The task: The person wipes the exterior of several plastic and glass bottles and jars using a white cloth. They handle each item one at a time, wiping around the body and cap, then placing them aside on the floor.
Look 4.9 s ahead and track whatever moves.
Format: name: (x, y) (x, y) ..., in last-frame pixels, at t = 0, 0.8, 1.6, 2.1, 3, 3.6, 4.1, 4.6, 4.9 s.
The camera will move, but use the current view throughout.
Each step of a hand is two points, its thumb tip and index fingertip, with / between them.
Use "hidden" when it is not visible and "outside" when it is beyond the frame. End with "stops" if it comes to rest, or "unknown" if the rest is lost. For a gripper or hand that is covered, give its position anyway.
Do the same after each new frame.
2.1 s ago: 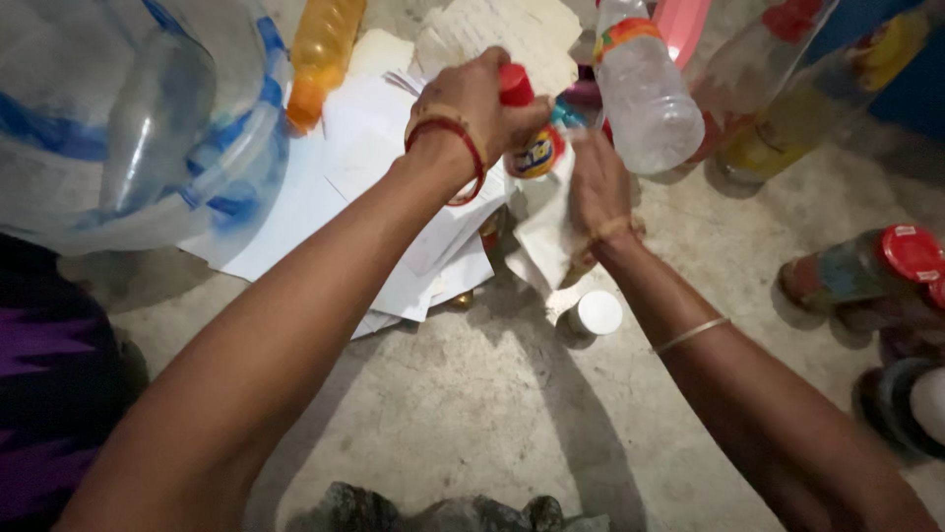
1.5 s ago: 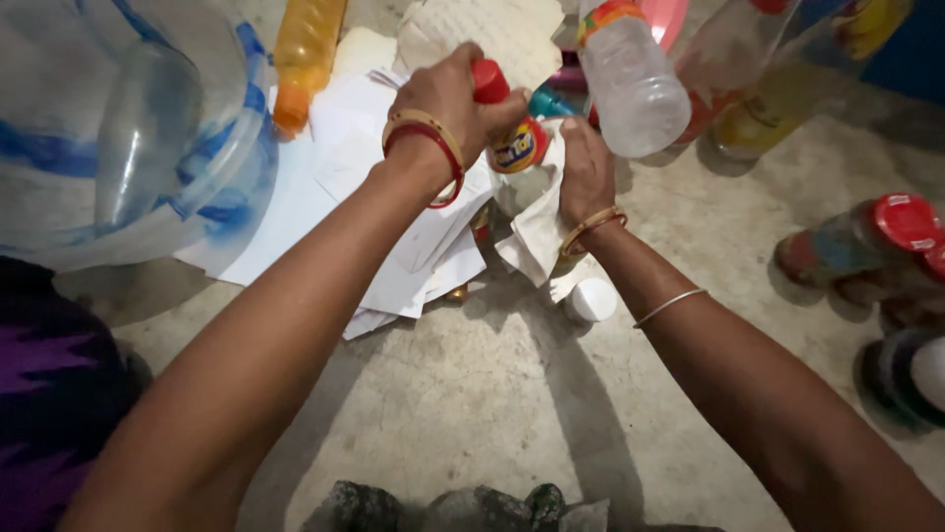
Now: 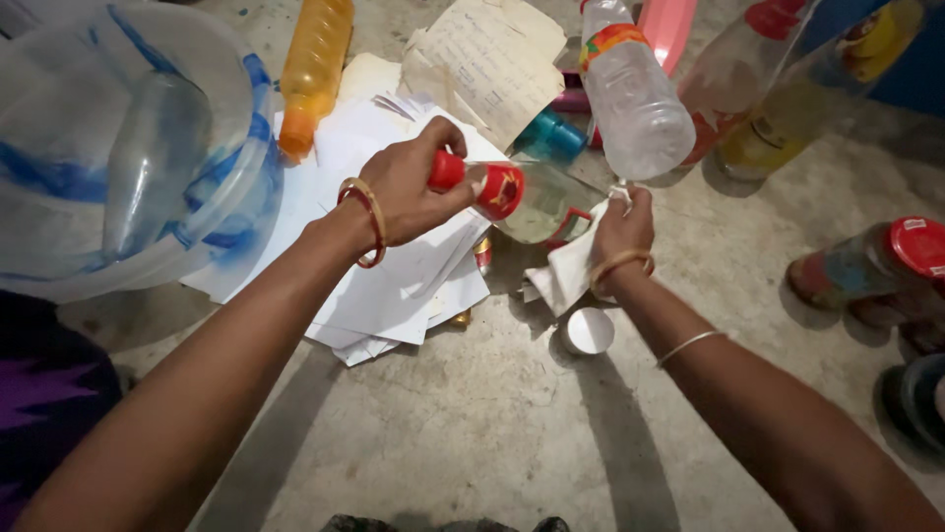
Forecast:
red-capped glass bottle: (529, 199) (542, 220) (588, 243) (601, 244) (524, 192) (503, 209) (482, 186) (491, 205) (474, 183)
white cloth: (573, 266) (589, 264) (695, 207) (688, 273) (547, 269) (560, 299) (568, 299) (607, 169) (511, 181)
left hand: (471, 191)/(453, 151) (489, 233)/(482, 197) (603, 222)/(580, 169) (624, 187)/(622, 160) (537, 153)/(521, 151) (465, 149)/(467, 156) (422, 106)/(436, 114) (445, 138)/(450, 142) (462, 140)/(462, 145)
right hand: (618, 191)/(616, 187) (601, 177)/(599, 175) (723, 118)/(712, 116) (624, 145)/(647, 126) (556, 165)/(542, 155) (593, 213)/(574, 227) (576, 203)/(583, 231) (608, 106)/(635, 96) (493, 176)/(508, 149)

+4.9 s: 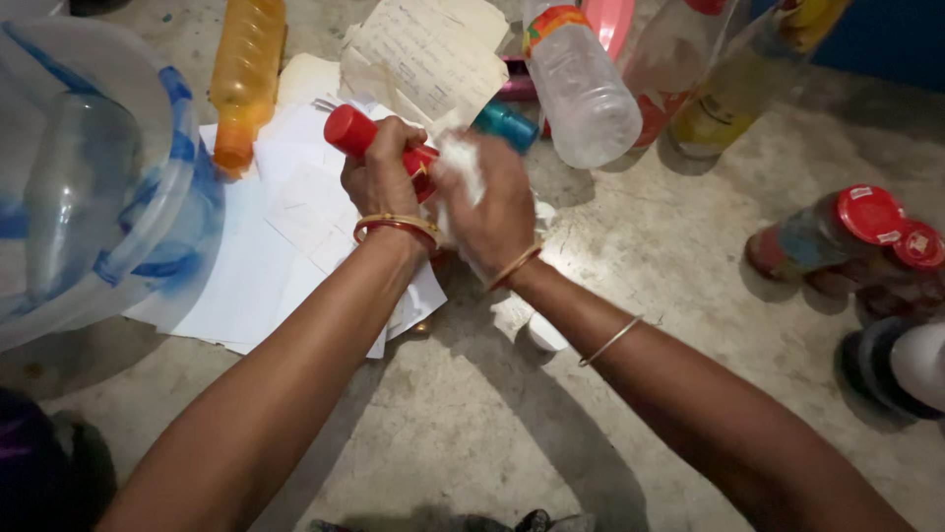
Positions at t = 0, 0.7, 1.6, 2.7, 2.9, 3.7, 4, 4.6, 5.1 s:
red-capped glass bottle: (422, 174) (446, 196) (439, 196) (422, 186) (426, 195) (500, 221) (545, 250) (592, 232) (861, 217)
white cloth: (461, 170) (527, 274) (531, 273) (523, 218) (485, 214) (592, 232) (586, 135) (638, 147) outside
left hand: (403, 128)/(406, 133) (409, 131)/(405, 141) (395, 132)/(390, 137) (403, 138)/(394, 142) (395, 143)/(382, 147) (489, 147)/(479, 151) (587, 184)/(564, 140) (622, 243)/(585, 164) (698, 278)/(676, 188)
right hand: (439, 166)/(455, 135) (524, 210)/(521, 195) (511, 240)/(511, 195) (442, 204)/(450, 163) (478, 168)/(468, 157) (574, 182)/(586, 173) (537, 164)/(572, 85) (601, 173)/(640, 136) outside

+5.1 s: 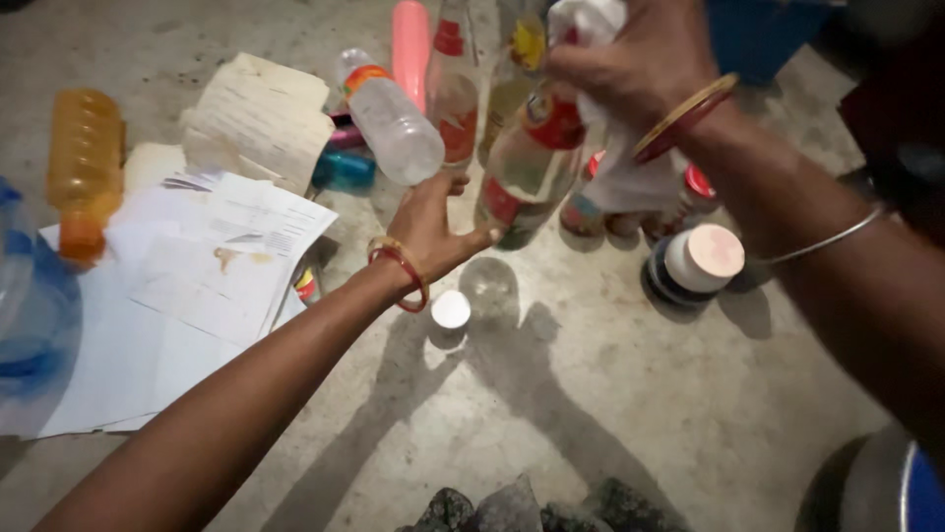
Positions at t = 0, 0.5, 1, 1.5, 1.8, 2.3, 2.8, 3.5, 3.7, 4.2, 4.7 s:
red-capped glass bottle: (532, 160) (788, 89) (818, 110) (774, 185) (775, 187) (768, 176) stops
white cloth: (613, 126) outside (933, 135) (880, 97) (883, 101) (830, 42) (696, 128) (408, 228) (362, 249) (387, 229) (476, 173)
left hand: (491, 236)/(460, 177) (609, 220)/(596, 183) (678, 213)/(672, 196) (681, 216)/(677, 200) (676, 216)/(672, 201) (666, 218)/(661, 206) (570, 218)/(564, 202) (333, 252)/(333, 238) (279, 271)/(278, 257) (205, 262)/(213, 240) (234, 205)/(233, 189)
right hand: (558, 59)/(565, 13) (774, 49)/(796, 23) outside (853, 131)/(883, 96) (856, 139)/(885, 104) (810, 69)/(840, 53) (608, 155)/(600, 122) (415, 249)/(402, 216) (371, 273)/(356, 240) (390, 251)/(378, 212) (386, 145)/(384, 102)

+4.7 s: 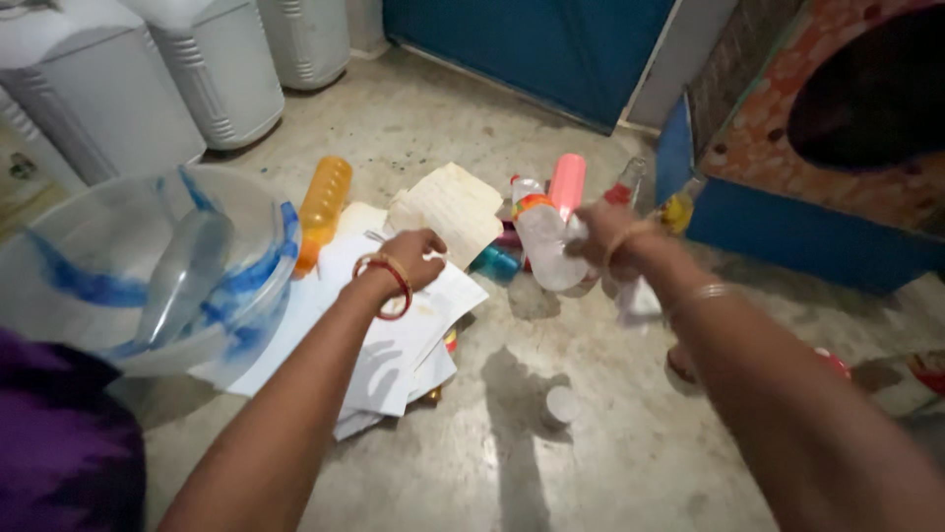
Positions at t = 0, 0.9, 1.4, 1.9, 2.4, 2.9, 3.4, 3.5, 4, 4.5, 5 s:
white cloth: (632, 293) (589, 313) (583, 327) (573, 311) (502, 298) (468, 320) (503, 320) (520, 313) (585, 334) (513, 331) (548, 299)
clear plastic bottle with orange label: (545, 233) (551, 233) (548, 245) (536, 221) (315, 204) (180, 249) (189, 251) stops
left hand: (440, 261)/(439, 249) (552, 254)/(518, 247) (544, 271)/(525, 267) (506, 260)/(509, 246) (325, 206)/(317, 239) (184, 227)/(209, 278) (369, 196)/(380, 198) (406, 202)/(417, 203) (493, 222)/(502, 231) (390, 231)/(392, 223) (464, 245)/(466, 239)
right hand: (567, 252)/(572, 221) (574, 264)/(591, 263) (570, 294)/(571, 285) (579, 253)/(572, 259) (484, 245)/(487, 253) (437, 265)/(435, 269) (475, 265)/(478, 265) (500, 262)/(503, 263) (577, 280)/(577, 279) (494, 286)/(496, 282) (536, 252)/(541, 247)

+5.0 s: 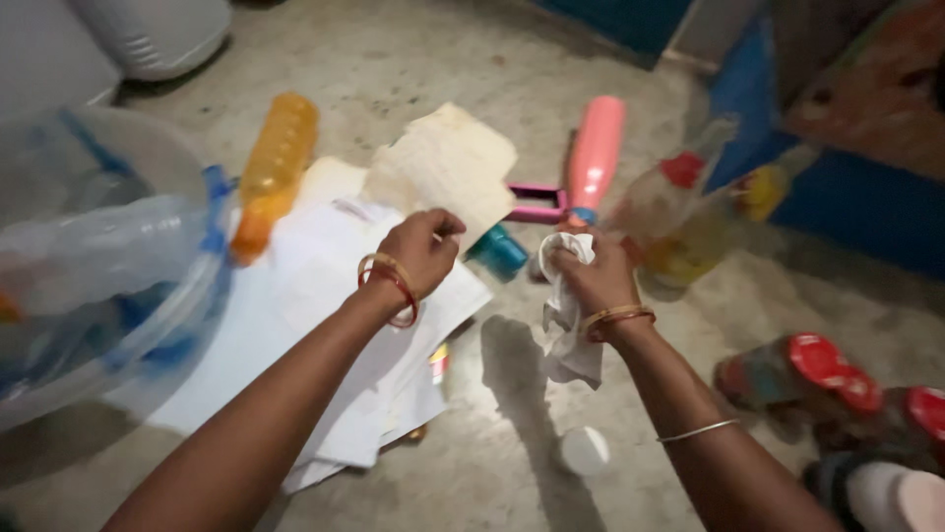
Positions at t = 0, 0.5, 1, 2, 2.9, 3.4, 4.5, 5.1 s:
white cloth: (567, 313) (741, 221) (723, 182) (700, 270) (648, 316) (564, 314) (517, 337) (511, 344)
open glass bottle with red label: (661, 195) (661, 195) (660, 205) (627, 304) (499, 287) (448, 251) (19, 248) (181, 231)
left hand: (455, 241)/(457, 230) (552, 253)/(560, 244) (576, 258)/(579, 251) (612, 322)/(601, 246) (484, 253)/(469, 259) (391, 226)/(386, 235) outside (199, 269)/(144, 217)
right hand: (554, 251)/(559, 240) (741, 174)/(775, 159) (706, 117)/(741, 95) (663, 226)/(679, 207) (662, 208)/(648, 222) (552, 218)/(546, 232) (486, 253)/(489, 263) (482, 262)/(485, 276)

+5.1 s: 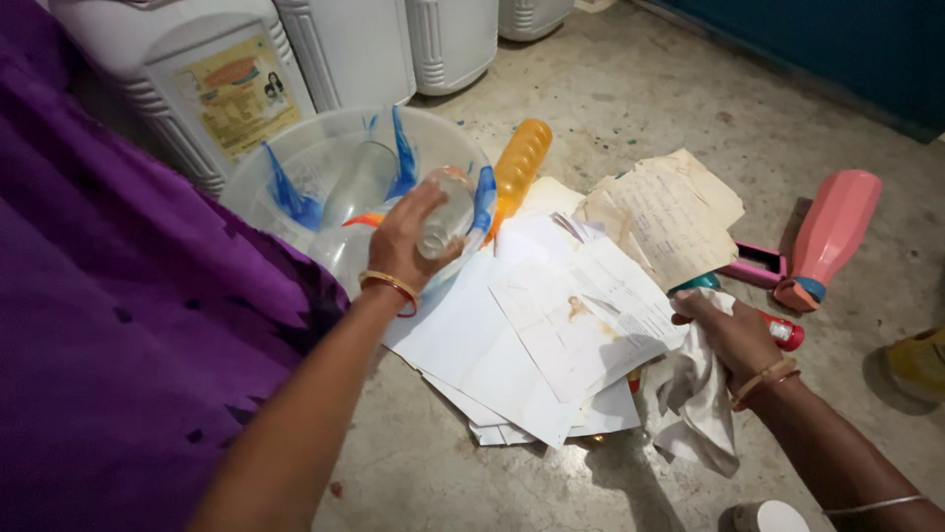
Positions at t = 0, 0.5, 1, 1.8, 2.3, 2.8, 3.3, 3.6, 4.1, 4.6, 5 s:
white cloth: (694, 387) (697, 391) (631, 394) (629, 391) (642, 378) (700, 376) (881, 390) outside outside outside outside
open glass bottle with red label: (443, 211) (425, 216) (427, 211) (424, 227) stops
open glass bottle with yellow label: (918, 364) (918, 364) (918, 364) (918, 364) (918, 364) (918, 364) (918, 364) (918, 364) outside outside outside
left hand: (459, 241)/(442, 195) (447, 281)/(441, 216) (430, 294)/(444, 217) (510, 272)/(533, 241) (537, 301)/(565, 291) (609, 319)/(660, 297) (728, 344)/(761, 331) (748, 347)/(776, 338) (771, 347)/(791, 338) (760, 346)/(782, 331) (725, 326)/(750, 300)
right hand: (684, 301)/(680, 315) (678, 304)/(673, 317) (598, 311)/(596, 317) (591, 306)/(592, 311) (606, 300)/(610, 308) (667, 313)/(674, 308) (921, 303)/(928, 317) outside outside outside outside

